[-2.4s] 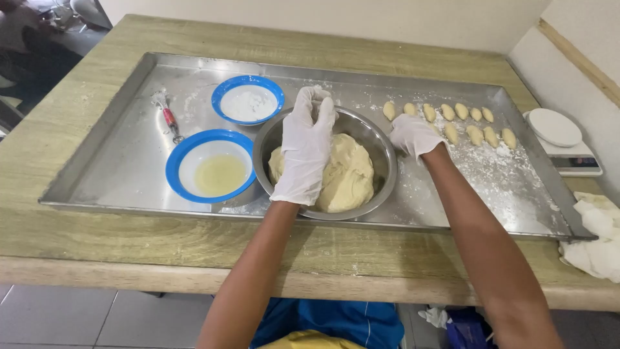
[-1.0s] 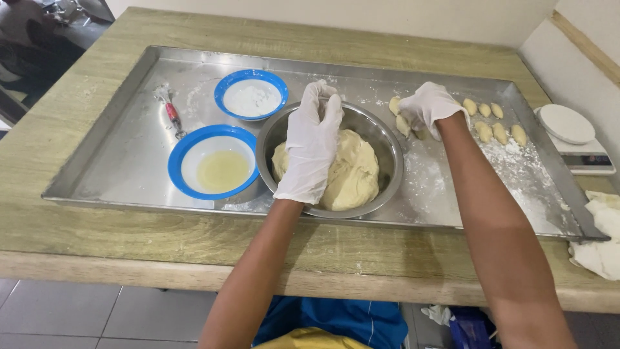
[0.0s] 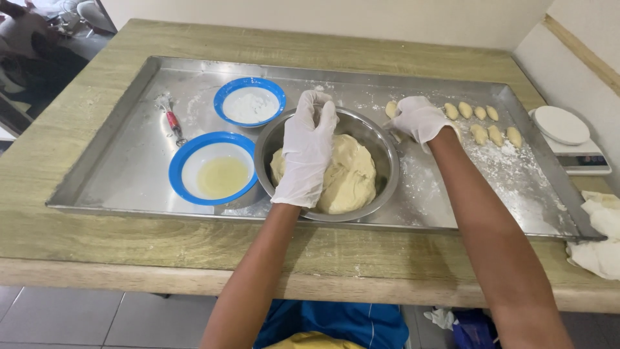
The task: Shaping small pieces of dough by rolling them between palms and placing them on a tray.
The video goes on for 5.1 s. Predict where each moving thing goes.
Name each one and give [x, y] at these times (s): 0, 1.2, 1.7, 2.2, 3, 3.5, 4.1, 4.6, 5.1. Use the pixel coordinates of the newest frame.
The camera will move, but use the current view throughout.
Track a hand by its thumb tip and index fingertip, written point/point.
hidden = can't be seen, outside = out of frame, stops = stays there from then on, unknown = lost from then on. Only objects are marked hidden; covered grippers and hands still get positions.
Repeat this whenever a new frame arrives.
left hand: [329, 105]/[332, 103] [324, 136]/[327, 134] [326, 138]/[327, 135] [323, 141]/[328, 137] [316, 144]/[326, 140] [319, 145]/[327, 142] stops
right hand: [395, 132]/[393, 128] [340, 156]/[341, 148] [338, 158]/[340, 152] [342, 153]/[345, 150] [336, 168]/[335, 163] [337, 168]/[338, 166] [345, 152]/[352, 170] [346, 156]/[360, 173] [339, 177]/[333, 168]

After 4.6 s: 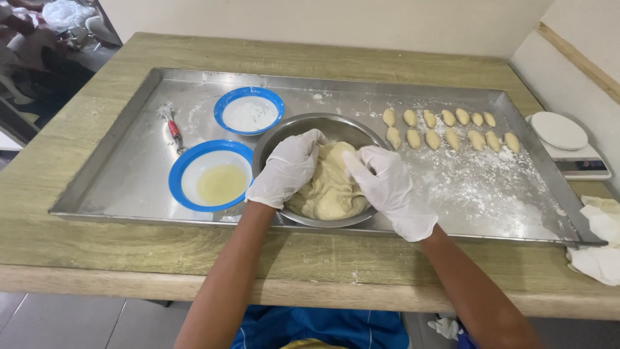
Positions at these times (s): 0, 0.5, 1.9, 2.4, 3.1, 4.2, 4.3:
left hand: [314, 150]/[323, 148] [317, 149]/[326, 146] [335, 161]/[357, 152] [339, 179]/[347, 173] [348, 182]/[342, 176] [357, 173]/[346, 148] [354, 170]/[349, 140]
right hand: [342, 161]/[355, 178] [335, 182]/[329, 173] [354, 166]/[352, 147] [346, 152]/[349, 144] [357, 139]/[360, 131] [365, 151]/[360, 125] [360, 150]/[360, 129]

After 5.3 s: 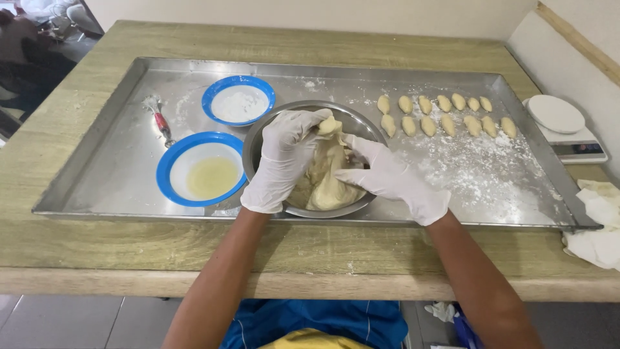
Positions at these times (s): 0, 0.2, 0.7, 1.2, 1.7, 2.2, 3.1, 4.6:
small lump of dough: [328, 127] [328, 125] [329, 132] [339, 135] [339, 141] [340, 134] [344, 141] [348, 133]
left hand: [334, 129]/[332, 118] [331, 126]/[331, 114] [330, 127]/[326, 123] [327, 127]/[315, 108] [345, 162]/[342, 127] [348, 146]/[350, 127] [338, 158]/[343, 130] [354, 149]/[357, 112]
right hand: [336, 177]/[339, 134] [324, 179]/[334, 140] [327, 172]/[331, 145] [337, 148]/[342, 141] [338, 154]/[337, 141] [344, 137]/[357, 127] [344, 144]/[347, 133] [345, 139]/[364, 112]

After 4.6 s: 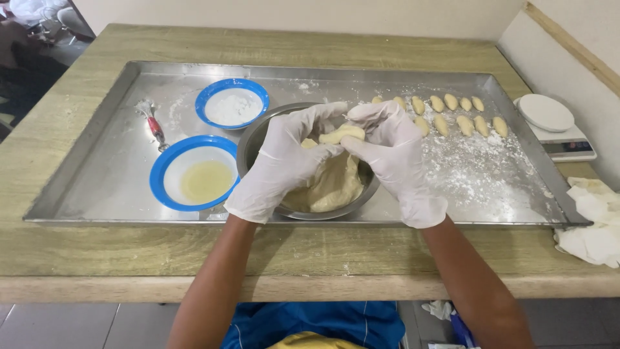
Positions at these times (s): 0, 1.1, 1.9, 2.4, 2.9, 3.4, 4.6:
small lump of dough: [342, 135] [324, 134] [317, 125] [298, 112] [340, 138] [355, 131] [346, 140]
left hand: [348, 150]/[351, 114] [330, 140]/[332, 123] [322, 126]/[320, 113] [302, 104]/[302, 96] [320, 137]/[327, 105] [356, 154]/[342, 120] [347, 138]/[340, 133]
right hand: [339, 141]/[357, 114] [331, 149]/[327, 143] [321, 161]/[322, 167] [314, 163]/[317, 138] [326, 143]/[338, 121] [347, 129]/[350, 118] [328, 149]/[339, 137]

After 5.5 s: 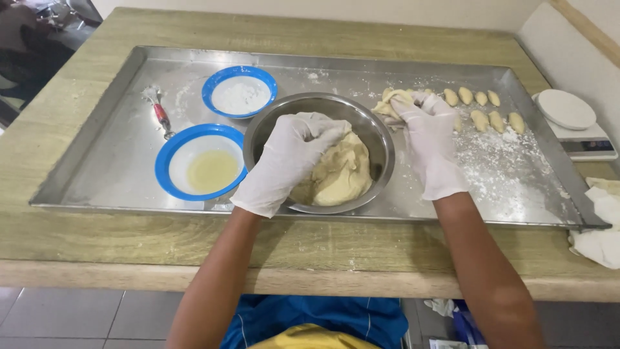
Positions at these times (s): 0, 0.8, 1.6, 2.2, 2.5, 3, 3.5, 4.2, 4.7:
small lump of dough: [393, 103] [377, 119] [385, 144] [376, 126] [384, 126] [394, 139] [390, 130] [382, 130] [383, 141]
left hand: [344, 134]/[344, 139] [360, 161]/[358, 147] [344, 135]/[333, 138] [339, 128]/[328, 137] [339, 128]/[327, 138] [337, 130]/[326, 139] stops
right hand: [393, 97]/[401, 96] [370, 113]/[375, 109] [389, 99]/[367, 111] [368, 127]/[360, 94] [384, 106]/[369, 108] [402, 90]/[388, 155] [382, 108]/[379, 152] [383, 109]/[365, 128] [381, 109]/[362, 139]

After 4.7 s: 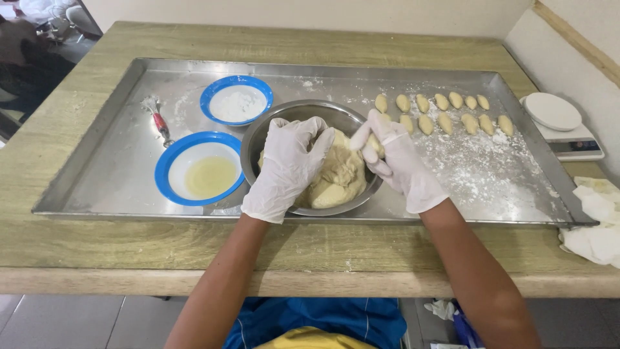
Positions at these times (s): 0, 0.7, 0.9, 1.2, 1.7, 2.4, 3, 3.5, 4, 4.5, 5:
small lump of dough: [375, 144] [379, 138] [390, 139] [366, 130] [368, 127] [370, 123] [372, 119] [355, 127] [306, 127] [382, 130] [306, 125]
left hand: [331, 137]/[324, 144] [331, 137]/[324, 144] [332, 135]/[324, 143] [332, 137]/[324, 145] [332, 137]/[324, 145] [332, 136]/[322, 146] [323, 91]/[331, 84] [325, 89]/[328, 62] [281, 83]/[283, 42] [368, 132]/[364, 87] [271, 84]/[280, 38]
right hand: [372, 114]/[355, 143] [370, 115]/[358, 138] [389, 108]/[371, 142] [361, 124]/[355, 103] [391, 104]/[370, 128] [371, 114]/[357, 105] [364, 82]/[349, 76] [377, 72]/[388, 57] [318, 131]/[320, 93] [412, 87]/[413, 72] [319, 137]/[318, 97]

